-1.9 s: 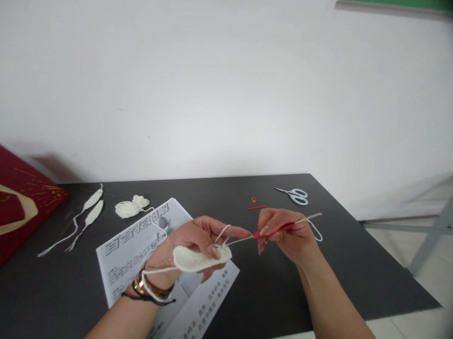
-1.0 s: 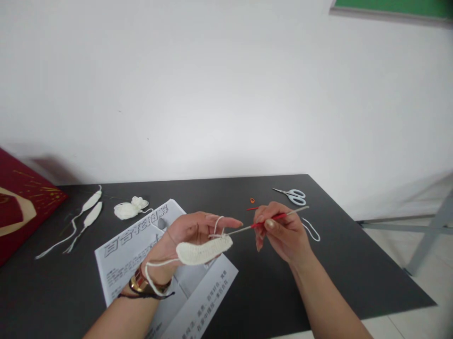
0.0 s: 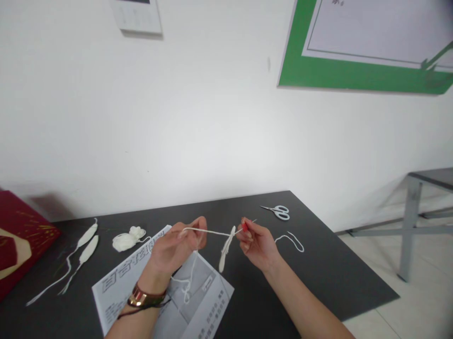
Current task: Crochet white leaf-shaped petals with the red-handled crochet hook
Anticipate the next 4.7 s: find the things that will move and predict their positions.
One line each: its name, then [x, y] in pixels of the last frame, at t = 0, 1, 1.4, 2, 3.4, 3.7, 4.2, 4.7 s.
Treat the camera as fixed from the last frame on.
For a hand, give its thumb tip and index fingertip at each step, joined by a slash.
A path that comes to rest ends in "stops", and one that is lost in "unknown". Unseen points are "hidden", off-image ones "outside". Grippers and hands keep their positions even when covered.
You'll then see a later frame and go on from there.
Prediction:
red-handled crochet hook: [246, 227] [244, 228] [247, 220] [237, 223] [242, 221] [241, 221] [240, 226] [240, 226]
white crocheted petal: [226, 249] [208, 234] [207, 225] [204, 227] [211, 226] [211, 237] [210, 247] [207, 245]
white working yarn strand: [204, 231] [194, 223] [197, 211] [193, 216] [196, 216] [203, 217] [205, 218] [210, 222]
left hand: [195, 231]/[200, 247] [222, 222]/[193, 195] [223, 216]/[197, 192] [216, 219]/[192, 199] [213, 228]/[203, 201] [206, 218]/[217, 206] [216, 234]/[217, 206] [224, 244]/[219, 207]
right hand: [247, 220]/[247, 225] [247, 223]/[244, 225] [244, 217]/[240, 218] [234, 223]/[236, 220] [234, 222]/[236, 218] [234, 225]/[235, 221] [232, 231]/[234, 226] [231, 232]/[233, 227]

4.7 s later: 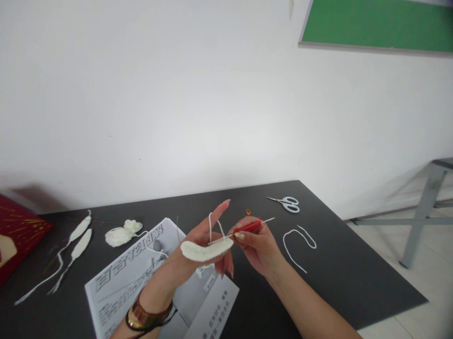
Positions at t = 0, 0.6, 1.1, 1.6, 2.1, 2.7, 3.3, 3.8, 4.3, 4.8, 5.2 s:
red-handled crochet hook: [248, 227] [251, 229] [253, 230] [253, 233] [256, 234] [250, 225] [251, 232] [238, 243] [252, 234] [259, 235] [261, 236]
white crocheted petal: [207, 251] [206, 248] [215, 241] [213, 245] [216, 246] [215, 242] [215, 235] [210, 235] [207, 245] [203, 254] [201, 264]
white working yarn strand: [210, 221] [206, 220] [202, 223] [200, 223] [203, 225] [194, 225] [191, 222] [190, 221] [194, 220] [193, 221] [196, 226]
left hand: [228, 251]/[222, 202] [213, 251]/[223, 202] [223, 233]/[204, 193] [224, 237]/[210, 195] [227, 241]/[210, 196] [224, 235]/[192, 191] [227, 225]/[189, 194] [220, 225]/[191, 195] [216, 236]/[198, 192] [210, 246]/[205, 193] [206, 260]/[212, 198]
right hand: [237, 235]/[239, 228] [238, 235]/[241, 230] [234, 235]/[236, 227] [233, 238]/[239, 231] [236, 240]/[242, 232] [246, 225]/[246, 224] [247, 231]/[245, 228] [238, 250]/[230, 244] [248, 237]/[246, 232] [259, 236]/[256, 234] [261, 237]/[258, 235]

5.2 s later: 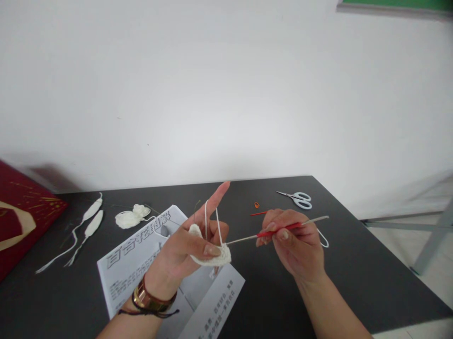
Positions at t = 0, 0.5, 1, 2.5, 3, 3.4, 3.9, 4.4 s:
red-handled crochet hook: [280, 231] [280, 235] [280, 240] [250, 228] [251, 227] [244, 214] [251, 219] [251, 219]
white crocheted petal: [211, 254] [208, 266] [210, 279] [220, 249] [224, 246] [221, 237] [226, 245] [225, 247]
white working yarn strand: [207, 215] [212, 221] [218, 229] [214, 216] [216, 215] [208, 211] [209, 216] [207, 215]
thin floral wire: [152, 209] [161, 204] [174, 202] [145, 226] [148, 232] [144, 249] [151, 251] [157, 247]
left hand: [218, 252]/[223, 187] [217, 268]/[237, 198] [215, 280]/[249, 211] [236, 246]/[232, 191] [235, 236]/[234, 194] [232, 226]/[223, 185] [235, 231]/[225, 186] [233, 235]/[216, 183]
right hand: [280, 232]/[277, 230] [280, 234]/[276, 234] [281, 243]/[276, 243] [246, 223]/[244, 225] [246, 224]/[243, 222] [239, 229]/[241, 237] [250, 226]/[239, 243] [254, 237]/[240, 252]

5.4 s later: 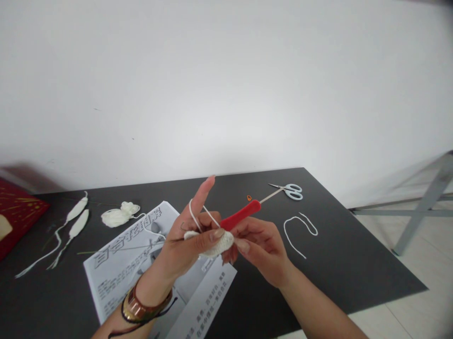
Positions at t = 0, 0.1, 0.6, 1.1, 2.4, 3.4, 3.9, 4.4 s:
red-handled crochet hook: [240, 215] [240, 215] [241, 215] [242, 216] [244, 220] [256, 217] [264, 209] [287, 216]
white crocheted petal: [212, 243] [213, 243] [213, 244] [212, 244] [215, 248] [213, 226] [208, 219] [212, 223]
white working yarn strand: [193, 213] [193, 212] [194, 213] [195, 213] [196, 214] [202, 207] [196, 202] [200, 203]
thin floral wire: [134, 249] [135, 248] [134, 250] [136, 247] [141, 245] [142, 248] [150, 231] [152, 206]
left hand: [220, 229]/[205, 177] [220, 230]/[203, 177] [220, 230]/[206, 177] [221, 232]/[209, 179] [222, 235]/[208, 178] [229, 228]/[221, 182] [227, 223]/[216, 182] [231, 229]/[217, 181]
right hand: [236, 242]/[229, 246] [239, 240]/[228, 246] [239, 240]/[229, 247] [230, 231]/[226, 243] [239, 234]/[230, 253] [254, 212]/[249, 214] [259, 205]/[258, 206] [279, 203]/[270, 214]

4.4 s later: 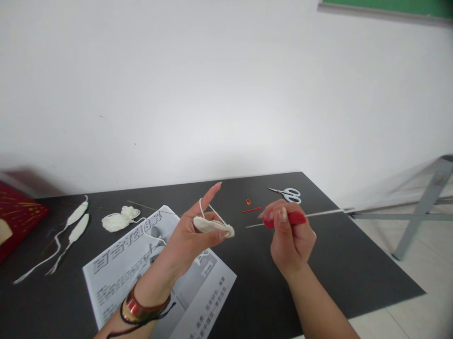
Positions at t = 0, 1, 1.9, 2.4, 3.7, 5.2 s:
red-handled crochet hook: [285, 219] [233, 204] [228, 211] [247, 204] [280, 220] [250, 220]
white crocheted petal: [213, 226] [216, 233] [223, 239] [215, 227] [204, 220] [212, 227]
white working yarn strand: [202, 207] [206, 212] [212, 217] [207, 216] [182, 219] [191, 224]
thin floral wire: [156, 210] [174, 214] [181, 216] [171, 222] [155, 232] [128, 274]
left hand: [232, 232]/[217, 186] [231, 240]/[222, 191] [238, 247]/[226, 195] [230, 227]/[217, 189] [221, 213]/[221, 205] [218, 217]/[216, 223]
right hand: [277, 207]/[268, 217] [215, 206]/[219, 213] [220, 209]/[218, 213] [235, 193]/[222, 208] [278, 205]/[265, 216] [230, 219]/[232, 210]

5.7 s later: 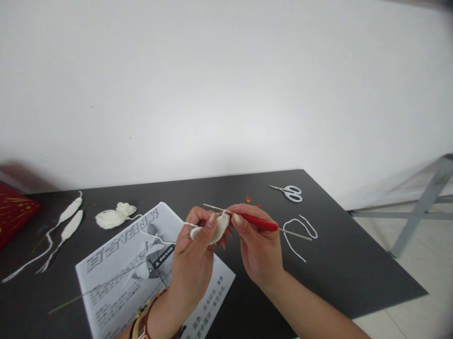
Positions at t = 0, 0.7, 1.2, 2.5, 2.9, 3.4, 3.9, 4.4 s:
red-handled crochet hook: [255, 220] [268, 216] [279, 214] [280, 221] [282, 219] [278, 204] [276, 205] [284, 207]
white crocheted petal: [212, 229] [219, 227] [230, 234] [235, 251] [235, 244] [241, 218] [236, 205] [239, 205]
white working yarn strand: [189, 223] [182, 204] [195, 194] [225, 231] [210, 203] [199, 224] [189, 242] [200, 241]
thin floral wire: [110, 282] [153, 223] [205, 218] hidden hidden hidden hidden hidden
left hand: [217, 217]/[216, 226] [180, 211]/[208, 188] [167, 185]/[185, 179] [220, 181]/[238, 184] [159, 186]/[164, 169] [228, 239]/[229, 243] [242, 192]/[238, 213] [222, 192]/[232, 207]
right hand: [234, 217]/[236, 211] [241, 211]/[248, 204] [248, 212]/[257, 205] [244, 220]/[249, 215] [249, 215]/[256, 211] [256, 196]/[259, 192] [255, 196]/[255, 192] [259, 196]/[259, 194]

